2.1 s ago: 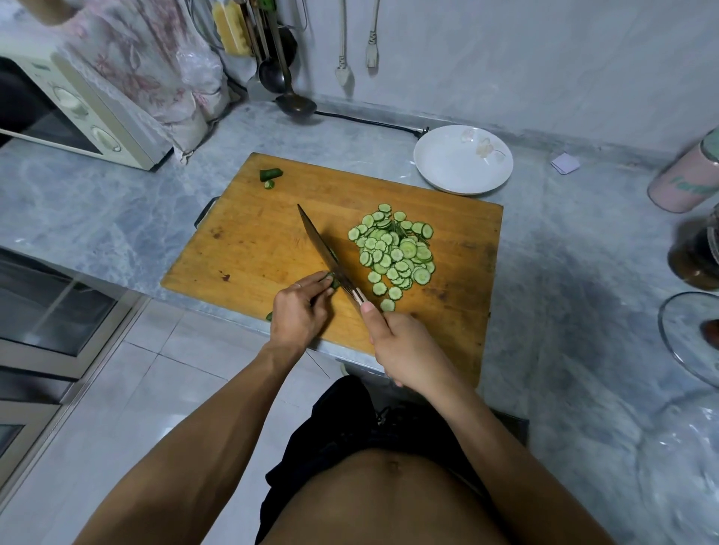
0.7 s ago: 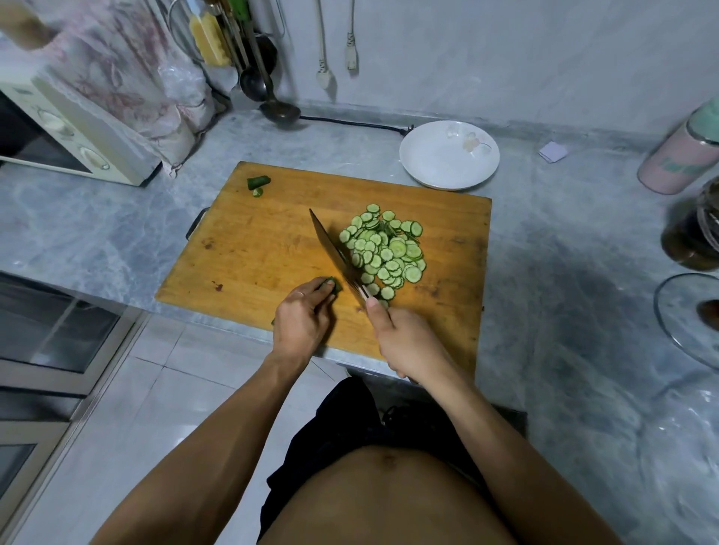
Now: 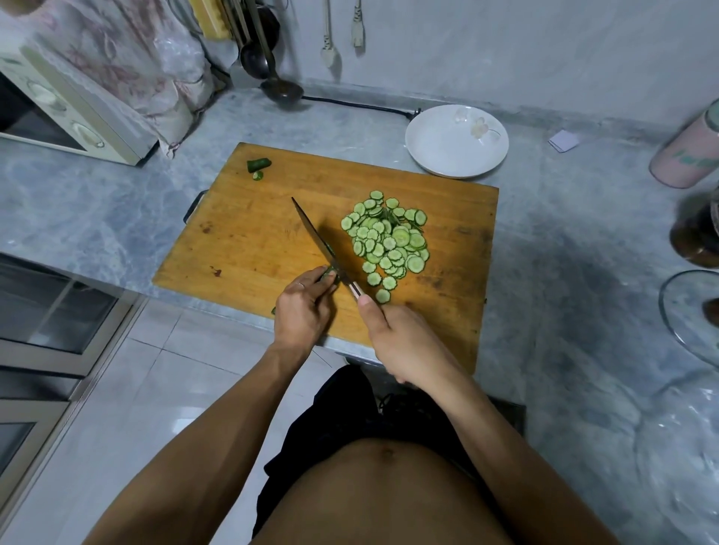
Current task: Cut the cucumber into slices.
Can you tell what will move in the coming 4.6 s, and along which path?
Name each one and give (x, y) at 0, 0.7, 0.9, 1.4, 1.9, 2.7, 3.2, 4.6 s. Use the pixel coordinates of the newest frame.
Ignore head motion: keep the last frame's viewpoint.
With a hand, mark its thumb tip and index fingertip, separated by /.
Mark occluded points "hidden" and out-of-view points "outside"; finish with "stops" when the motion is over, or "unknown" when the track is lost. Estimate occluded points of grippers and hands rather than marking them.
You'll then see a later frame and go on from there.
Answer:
metal cleaver: (327, 251) (361, 246) (355, 250) (326, 249) (320, 249) (350, 266) (356, 276) (365, 260)
long dark green cucumber piece: (330, 275) (332, 274) (332, 275) (330, 275) (330, 278) (313, 287) stops
left hand: (324, 294)/(332, 280) (323, 292)/(331, 275) (324, 291)/(331, 277) (319, 294)/(328, 279) (317, 293)/(328, 279) (329, 250)/(333, 246) (351, 244)/(356, 234) (386, 243)/(383, 220)
right hand: (362, 290)/(373, 338) (384, 269)/(381, 320) (380, 275)/(384, 323) (368, 289)/(378, 335) (353, 282)/(367, 329) (379, 301)/(409, 311) (383, 307)/(415, 307) (393, 284)/(421, 275)

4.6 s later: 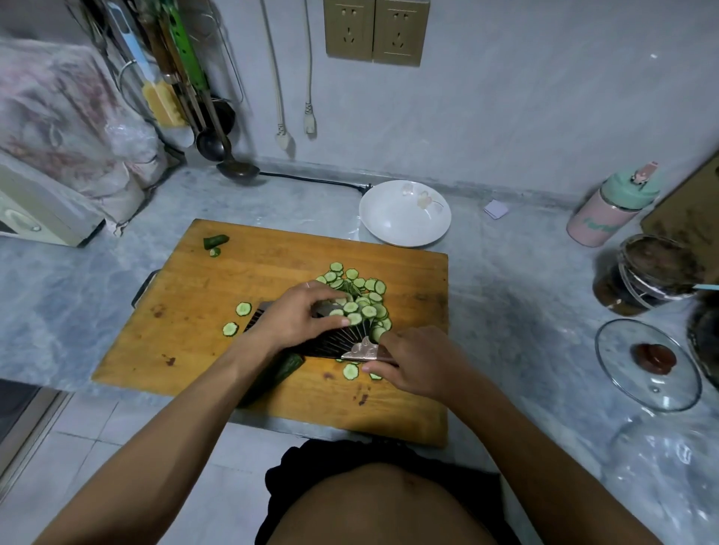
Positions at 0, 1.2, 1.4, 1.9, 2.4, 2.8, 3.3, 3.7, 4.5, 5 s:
metal cleaver: (331, 340) (338, 324) (327, 300) (276, 328) (227, 334) (302, 314) (281, 330) (314, 318) (274, 336) (277, 335)
long dark green cucumber piece: (275, 374) (287, 365) (289, 363) (212, 373) (194, 370) (218, 368) (242, 368) (274, 361) (279, 358) (282, 355)
pile of cucumber slices: (357, 299) (357, 299) (357, 299) (346, 310) stops
left hand: (350, 321)/(345, 296) (299, 294)/(305, 283) (277, 342)/(282, 334) (228, 372)/(212, 357) (208, 363)/(197, 355) (233, 360)/(221, 350) (252, 365)/(243, 349) (276, 364)/(279, 345) (284, 356)/(282, 346) (282, 357)/(285, 346)
right hand: (361, 365)/(386, 350) (364, 356)/(391, 368) (360, 341)/(385, 375) (326, 356)/(342, 394) (265, 344)/(266, 384) (334, 332)/(336, 379) (319, 344)/(317, 388) (341, 340)/(348, 383) (316, 385)/(336, 423) (318, 383)/(340, 423)

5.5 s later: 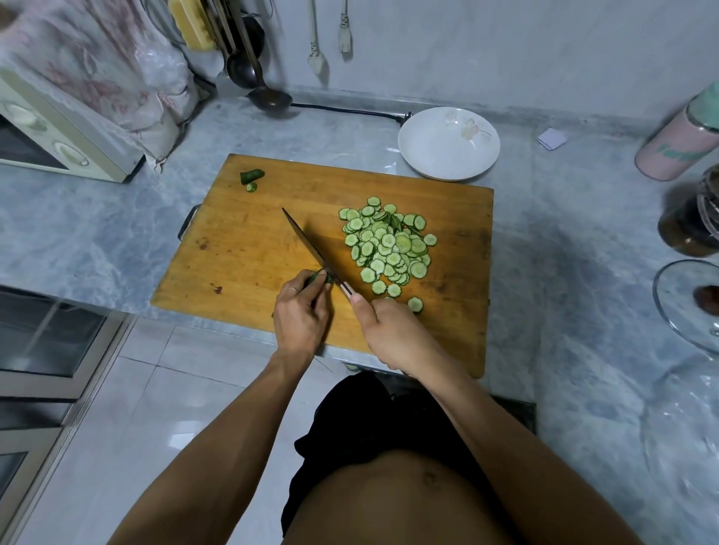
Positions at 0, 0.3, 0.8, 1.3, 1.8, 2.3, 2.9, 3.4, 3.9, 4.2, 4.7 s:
metal cleaver: (316, 254) (316, 252) (315, 253) (321, 259) (312, 254) (318, 259) (312, 255) (318, 253) (320, 269) (318, 264) (307, 251)
right hand: (354, 289)/(369, 331) (354, 289)/(360, 327) (358, 288)/(371, 338) (359, 286)/(368, 335) (349, 281)/(360, 330) (359, 290)/(373, 341) (350, 284)/(365, 333) (354, 281)/(367, 330) (367, 298)/(386, 355) (362, 292)/(371, 342) (347, 278)/(361, 330)

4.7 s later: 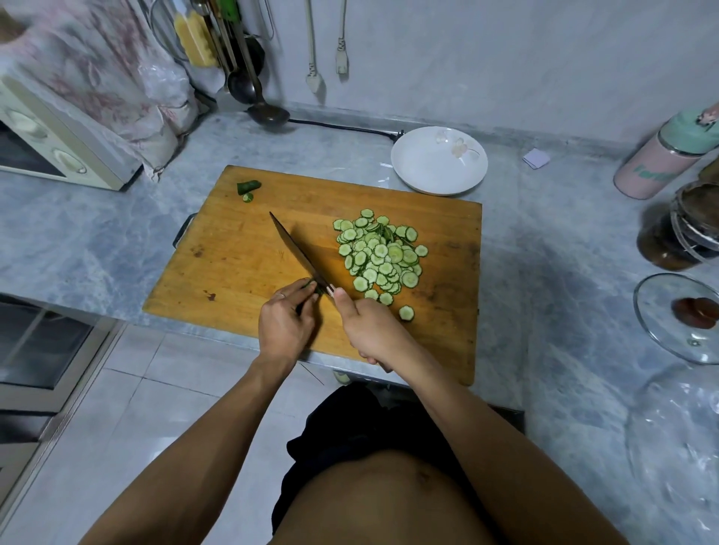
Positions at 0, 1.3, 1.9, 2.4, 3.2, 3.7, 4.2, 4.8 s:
metal cleaver: (302, 257) (307, 265) (336, 262) (309, 267) (343, 261) (302, 264) (301, 264) (344, 266)
right hand: (340, 284)/(354, 335) (340, 292)/(351, 341) (365, 284)/(371, 333) (350, 299)/(367, 351) (368, 285)/(373, 333) (344, 298)/(354, 346) (340, 297)/(361, 347) (371, 278)/(378, 324)

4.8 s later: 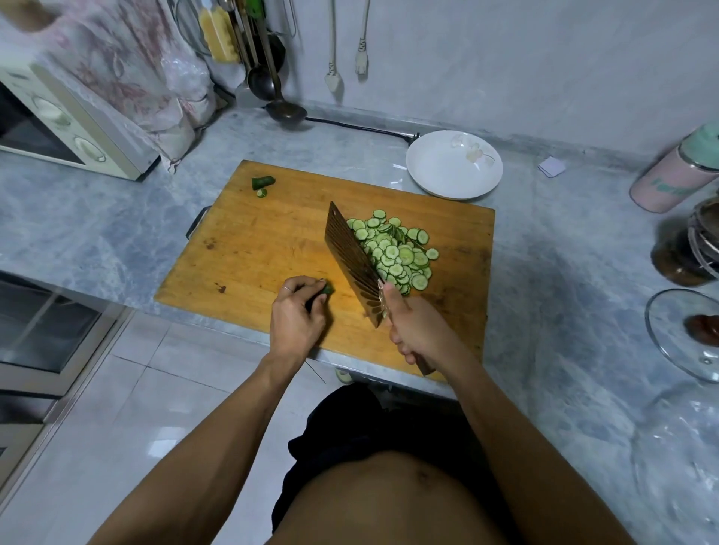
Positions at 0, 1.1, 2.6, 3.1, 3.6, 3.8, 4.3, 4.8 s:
metal cleaver: (356, 265) (316, 257) (318, 260) (340, 263) (320, 269) (318, 259) (348, 265) (318, 265)
right hand: (382, 279)/(387, 325) (347, 286)/(361, 336) (353, 290)/(364, 341) (369, 289)/(377, 338) (357, 306)/(374, 354) (354, 294)/(369, 344) (375, 287)/(379, 338) (359, 302)/(377, 350)

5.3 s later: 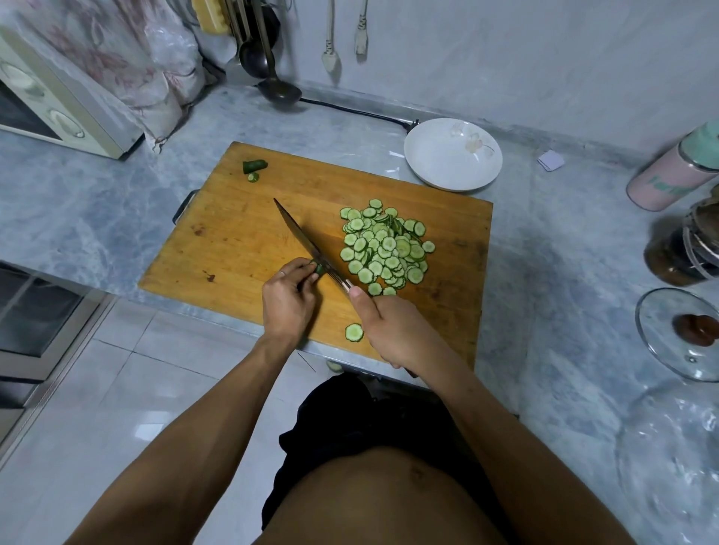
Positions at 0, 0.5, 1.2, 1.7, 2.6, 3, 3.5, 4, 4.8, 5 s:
metal cleaver: (313, 248) (310, 241) (319, 239) (351, 239) (368, 282) (380, 285) (401, 248) (407, 247) (333, 245) (313, 249)
long dark green cucumber piece: (317, 270) (314, 265) (317, 264) (306, 272) (306, 272) (306, 272) (306, 272) (306, 272) (287, 266) (273, 274)
pile of cucumber slices: (384, 245) (384, 245) (384, 245) (384, 245) (404, 242) (397, 240) (382, 248) (382, 248) (376, 240) (381, 240)
round cucumber slice: (354, 333) (354, 333) (354, 333) (354, 333) (354, 333) (354, 333) (357, 332) (366, 280) hidden hidden
left hand: (306, 277)/(312, 267) (301, 274)/(310, 263) (304, 274)/(310, 262) (295, 245)/(296, 234) (402, 243)/(392, 227) (376, 235)/(369, 218) (360, 343)/(361, 310) (363, 282)/(370, 272) (292, 275)/(287, 254) (276, 283)/(275, 264)
right hand: (353, 282)/(373, 334) (351, 274)/(376, 324) (353, 265)/(362, 315) (390, 283)/(420, 303) (390, 314)/(422, 307) (401, 321)/(430, 315) (433, 294)/(448, 331) (442, 298)/(444, 337) (375, 280)/(377, 320) (349, 274)/(351, 315)

